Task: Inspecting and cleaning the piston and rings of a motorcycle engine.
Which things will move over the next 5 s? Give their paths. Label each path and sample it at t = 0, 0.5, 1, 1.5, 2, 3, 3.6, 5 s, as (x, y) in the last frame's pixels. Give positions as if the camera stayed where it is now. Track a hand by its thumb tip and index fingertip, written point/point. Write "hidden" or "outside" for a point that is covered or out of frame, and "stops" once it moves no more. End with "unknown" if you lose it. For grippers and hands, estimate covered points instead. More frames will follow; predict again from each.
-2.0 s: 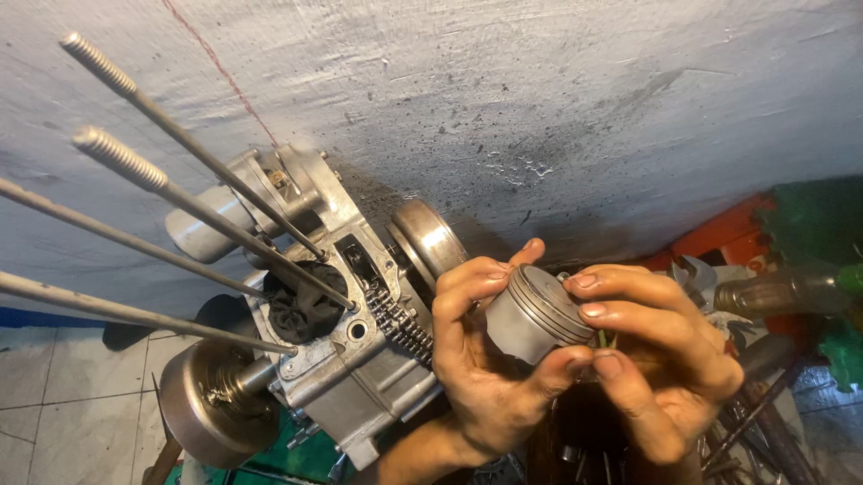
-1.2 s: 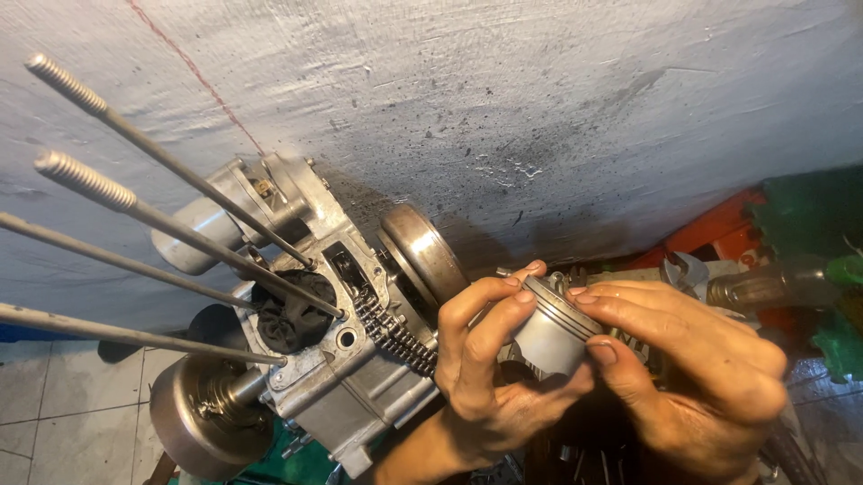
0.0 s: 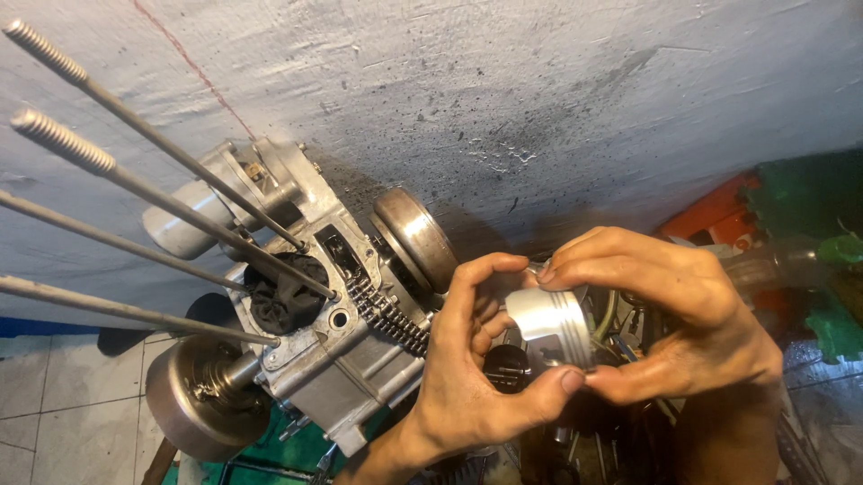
silver piston: (550, 331) (544, 346) (551, 349) (540, 353) (540, 351) (529, 346) (549, 349) outside
left hand: (566, 377)/(526, 262) (556, 392)/(534, 297) (558, 400)/(528, 268) (549, 403)/(506, 287) (544, 403)/(505, 287) (526, 389)/(534, 300) (544, 390)/(557, 304) outside/(473, 427)
right hand: (587, 381)/(561, 274) (576, 400)/(557, 298) (567, 399)/(575, 306) (560, 415)/(561, 301) (559, 413)/(559, 290) (544, 409)/(545, 360) (569, 394)/(574, 325) outside/(466, 462)

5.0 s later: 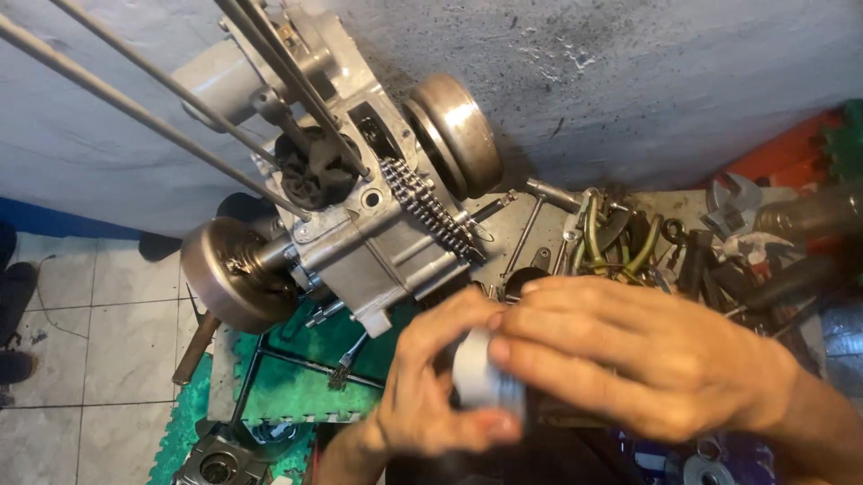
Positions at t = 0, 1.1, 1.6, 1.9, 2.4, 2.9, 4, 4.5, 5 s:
silver piston: (488, 375) (471, 385) (438, 374) (497, 354) (508, 329) (488, 317) (514, 307) (515, 301) (522, 298)
left hand: (511, 433)/(504, 327) (479, 425)/(494, 350) (466, 403)/(438, 338) (500, 382)/(513, 328) (435, 356)/(445, 313) (441, 363)/(448, 344) (477, 333)/(473, 319) (486, 345)/(480, 332) (467, 343)/(464, 332)
right hand: (541, 382)/(502, 340) (522, 229)/(517, 233) (514, 263)/(512, 256) (518, 394)/(525, 314) (524, 366)/(512, 285) (502, 350)/(485, 277) (527, 345)/(501, 281) (521, 308)/(526, 280) (533, 298)/(538, 280)

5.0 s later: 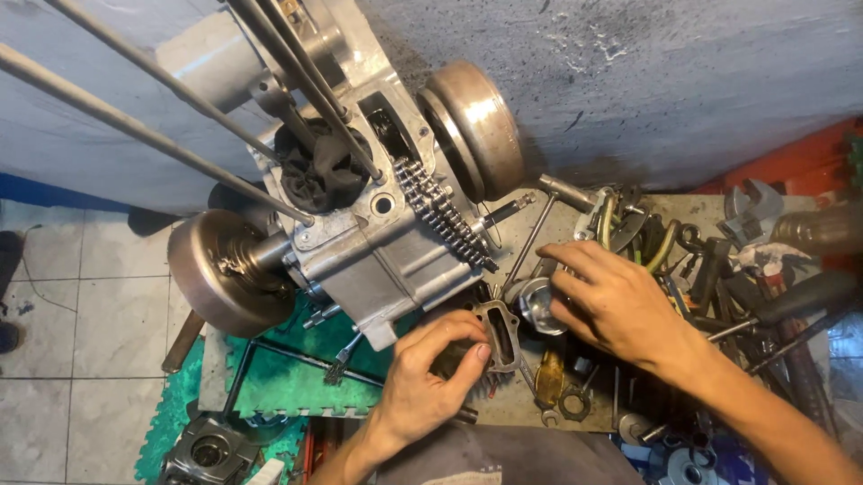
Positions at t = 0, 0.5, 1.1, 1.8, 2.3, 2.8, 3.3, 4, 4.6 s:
silver piston: (543, 306) (517, 333) (522, 327) stops
thin metal piston ring: (517, 217) (517, 217) (517, 217) (517, 217) (517, 217) (517, 217) (541, 203) (627, 283) (634, 313)
dark gray cloth scrap: (643, 325) (643, 325) (643, 325) (643, 325) (643, 325) (643, 325) (643, 325) (693, 318) (766, 260)
left hand: (484, 351)/(480, 339) (487, 352)/(484, 341) (541, 388)/(528, 384) (540, 374)/(529, 374) (556, 388)/(543, 382) (557, 383)/(545, 378) (558, 385)/(545, 380) (603, 289)/(614, 270) (601, 295)/(606, 276)
right hand: (553, 305)/(558, 286) (525, 323)/(535, 304) (509, 252)/(515, 229) (510, 274)/(499, 253) (502, 259)/(498, 251) (539, 222)/(542, 206) (565, 201)/(569, 194) (674, 304)/(671, 286) (761, 263)/(758, 232)

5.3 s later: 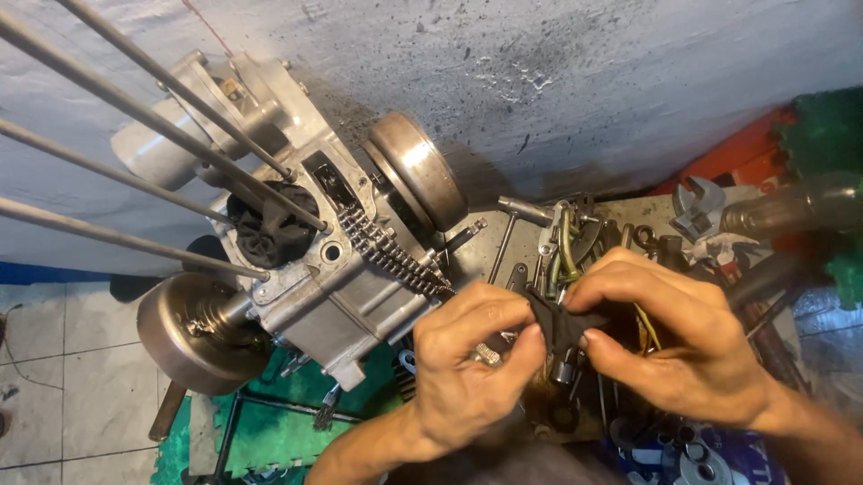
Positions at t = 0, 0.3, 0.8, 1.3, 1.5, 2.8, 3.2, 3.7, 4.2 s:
thin metal piston ring: (550, 321) (551, 302) (551, 312) (587, 295) (571, 282) (549, 282) (550, 290) (543, 291) (534, 281)
dark gray cloth scrap: (564, 323) (592, 290) (575, 354) (585, 340) (581, 317) (556, 331) (579, 329) (561, 330) (579, 346)
left hand: (534, 327)/(535, 307) (521, 291)/(519, 284) (499, 279)/(502, 290) (544, 322)/(534, 309) (524, 303)/(522, 301) (523, 311)/(525, 315) (520, 319)/(514, 326) (521, 323)/(511, 342) (512, 309)/(508, 332)
right hand: (583, 343)/(576, 299) (599, 313)/(610, 277) (611, 332)/(605, 325) (586, 328)/(595, 286) (598, 296)/(588, 273) (580, 323)/(576, 320) (607, 331)/(594, 321) (597, 308)/(584, 309) (584, 333)/(574, 324)

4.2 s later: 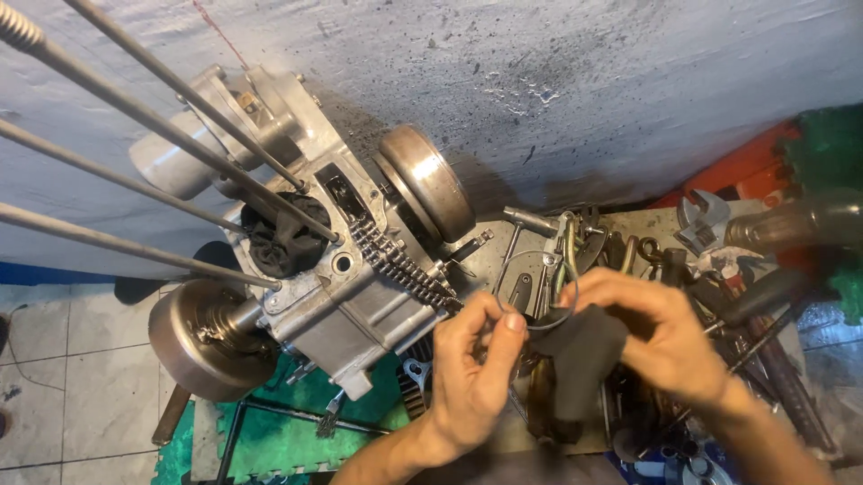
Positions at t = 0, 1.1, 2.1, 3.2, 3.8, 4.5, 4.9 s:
silver piston: hidden (503, 357) (496, 364) (544, 337) (541, 314) (540, 320) (557, 355)
thin metal piston ring: (537, 290) (516, 335) (534, 330) (613, 274) (575, 288) (568, 298) (596, 306)
dark gray cloth scrap: (583, 354) hidden hidden (605, 312) stops
left hand: (515, 317)/(511, 340) (498, 362)/(489, 375) (504, 392)/(483, 327) (540, 382)/(498, 301) (514, 348)/(491, 276) (528, 358)/(493, 280) (523, 400)/(504, 285)
right hand: (587, 341)/(577, 332) (569, 387)/(554, 359) (581, 325)/(574, 314) (619, 319)/(623, 300) (589, 343)/(621, 324) (592, 347)/(603, 334) (631, 340)/(654, 318)

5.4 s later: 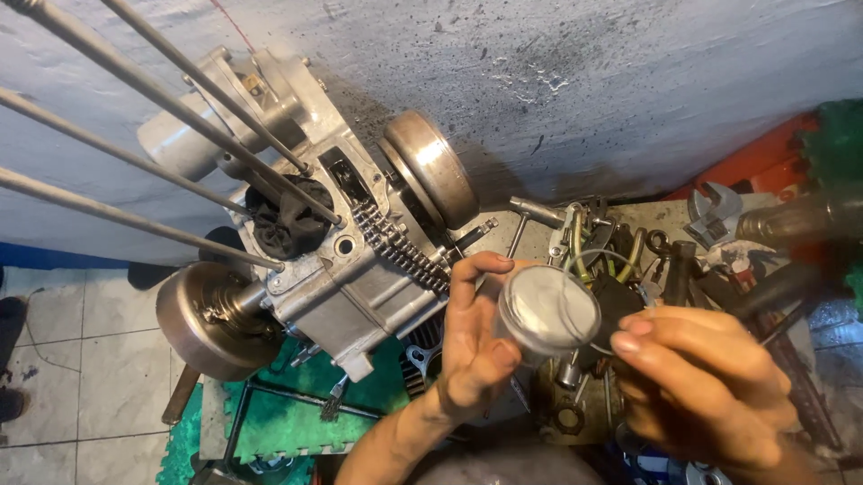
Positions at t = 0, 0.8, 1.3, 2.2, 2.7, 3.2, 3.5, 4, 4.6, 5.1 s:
silver piston: (546, 314) (560, 324) (557, 324) (551, 325) (550, 322) (536, 321) (533, 330) (523, 300) (531, 310) (528, 318)
thin metal piston ring: (603, 302) (577, 302) (577, 300) (559, 300) (558, 305) (549, 312) (542, 321) (527, 292) (535, 306) (533, 315)
left hand: (510, 353)/(504, 258) (536, 367)/(512, 270) (529, 362)/(516, 272) (521, 368)/(505, 277) (522, 361)/(512, 273) (542, 367)/(508, 276) (521, 376)/(505, 281) (495, 332)/(502, 270) (508, 345)/(509, 274) (513, 363)/(498, 269)
right hand: (620, 352)/(639, 339) (615, 361)/(619, 338) (606, 369)/(596, 354) (601, 377)/(587, 354) (593, 364)/(584, 348) (588, 385)/(571, 357) (599, 340)/(596, 314) (566, 339)/(573, 322) (560, 349)/(587, 334) (570, 336)/(588, 321)

